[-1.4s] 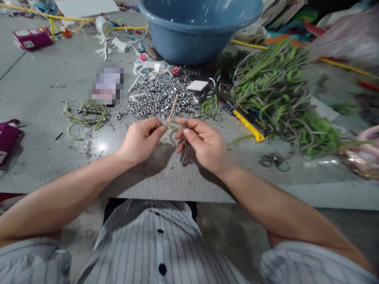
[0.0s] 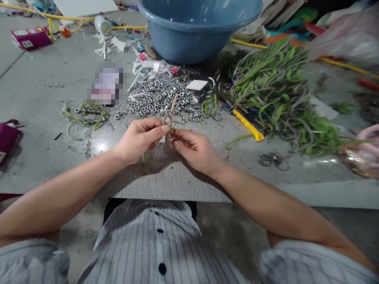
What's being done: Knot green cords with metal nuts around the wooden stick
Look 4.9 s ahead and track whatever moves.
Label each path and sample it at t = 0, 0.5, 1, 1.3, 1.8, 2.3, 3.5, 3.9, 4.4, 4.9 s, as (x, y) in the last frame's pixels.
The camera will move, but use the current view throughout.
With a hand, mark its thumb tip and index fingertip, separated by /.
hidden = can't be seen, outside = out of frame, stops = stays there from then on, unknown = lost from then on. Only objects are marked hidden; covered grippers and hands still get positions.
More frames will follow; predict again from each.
green and gray cords on metal ring: (170, 129) (173, 135) (174, 140) (172, 141) (171, 140) (174, 144) (177, 140) (177, 137) (172, 132) (170, 131)
left hand: (173, 129)/(157, 139) (177, 136)/(165, 141) (172, 140)/(164, 146) (167, 140)/(160, 146) (166, 140)/(159, 147) (170, 140)/(162, 147) (183, 141)/(166, 148) (180, 133)/(169, 143) (170, 129)/(164, 138) (169, 127)/(161, 136)
right hand: (173, 143)/(162, 138) (178, 138)/(175, 128) (178, 140)/(172, 136) (176, 141)/(173, 136) (175, 142)/(170, 138) (172, 151)/(170, 154) (164, 157)/(175, 158) (162, 149)/(171, 148) (171, 139)/(175, 139) (176, 141)/(172, 145)

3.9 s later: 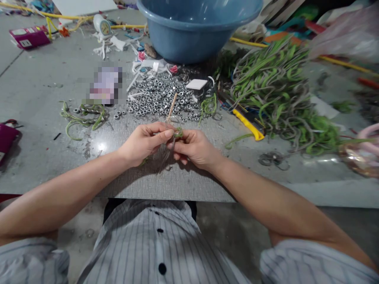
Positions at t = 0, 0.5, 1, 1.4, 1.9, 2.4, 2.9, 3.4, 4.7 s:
green and gray cords on metal ring: (176, 136) (171, 132) (169, 131) (163, 127) (163, 131) (170, 135) (176, 138) (175, 141) (170, 124)
left hand: (179, 133)/(168, 143) (169, 129)/(164, 138) (168, 127)/(160, 135) (159, 119)/(151, 128) (161, 126)/(154, 134) (167, 132)/(160, 140) (176, 142)/(170, 147) (175, 148)/(161, 155) (155, 136)/(155, 133)
right hand: (161, 149)/(171, 148) (170, 139)/(174, 139) (175, 141)/(172, 144) (164, 157)/(168, 161) (161, 171)/(165, 173) (177, 135)/(178, 128) (179, 131)/(183, 136) (180, 132)/(184, 137) (183, 129)/(180, 126)

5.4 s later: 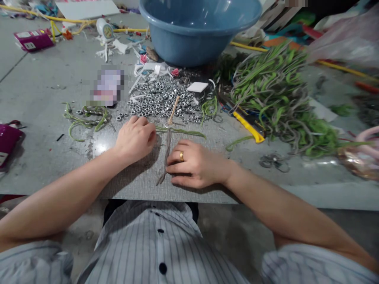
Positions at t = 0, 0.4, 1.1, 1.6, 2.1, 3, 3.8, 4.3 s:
small metal nut: hidden hidden hidden hidden hidden (187, 116) (170, 133) (170, 137)
left hand: (152, 135)/(151, 135) (156, 136)/(162, 136) (156, 145)/(170, 147) (156, 148)/(166, 152) (156, 151)/(157, 157) (165, 148)/(167, 142) (163, 148)/(166, 144) (165, 150)/(169, 148)
right hand: (170, 180)/(168, 174) (177, 144)/(170, 142) (174, 147)/(167, 145) (178, 146)/(170, 148) (181, 149)/(178, 158) (188, 114)/(183, 112) (175, 139)/(169, 134) (172, 138)/(166, 127)

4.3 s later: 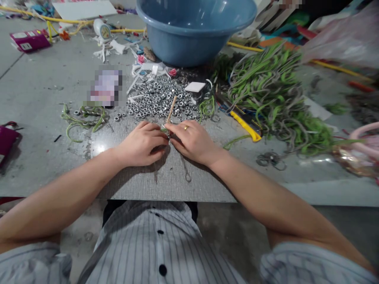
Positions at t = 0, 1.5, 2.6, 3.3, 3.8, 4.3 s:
left hand: (163, 150)/(167, 148) (156, 134)/(161, 133) (178, 148)/(167, 142) (170, 139)/(164, 143) (168, 139)/(162, 144) (170, 133)/(163, 141)
right hand: (170, 138)/(163, 127) (203, 130)/(197, 127) (172, 138)/(179, 136) (175, 143)/(164, 137) (173, 142)/(168, 141) (174, 139)/(170, 141)

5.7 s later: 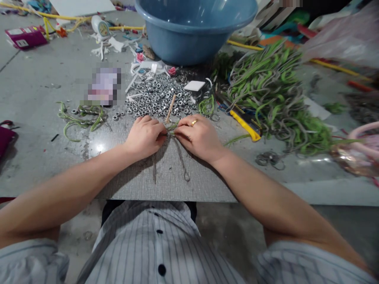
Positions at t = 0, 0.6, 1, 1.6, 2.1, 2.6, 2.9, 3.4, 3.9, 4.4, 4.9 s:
right hand: (174, 133)/(174, 137) (172, 133)/(171, 138) (171, 135)/(171, 138) (174, 132)/(174, 134) (172, 136)/(169, 137) (171, 138)/(171, 141) (173, 135)/(173, 138) (170, 135)/(169, 136) stops

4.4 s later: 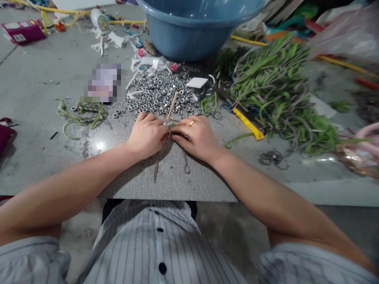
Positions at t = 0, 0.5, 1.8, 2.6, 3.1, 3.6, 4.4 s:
green and gray cords on metal ring: (171, 127) (169, 128) (167, 130) (175, 132) (177, 134) (176, 132) (176, 130)
left hand: (165, 132)/(162, 136) (161, 132)/(158, 136) (128, 140)/(125, 144) (172, 136)/(172, 141) (173, 139)/(187, 126) (173, 128)/(177, 130) (169, 132)/(170, 136)
right hand: (170, 135)/(168, 134) (170, 135)/(167, 134) (174, 148)/(173, 149) (172, 142)/(173, 141) (179, 133)/(175, 133) (179, 129)/(174, 132) (176, 132)/(179, 138)

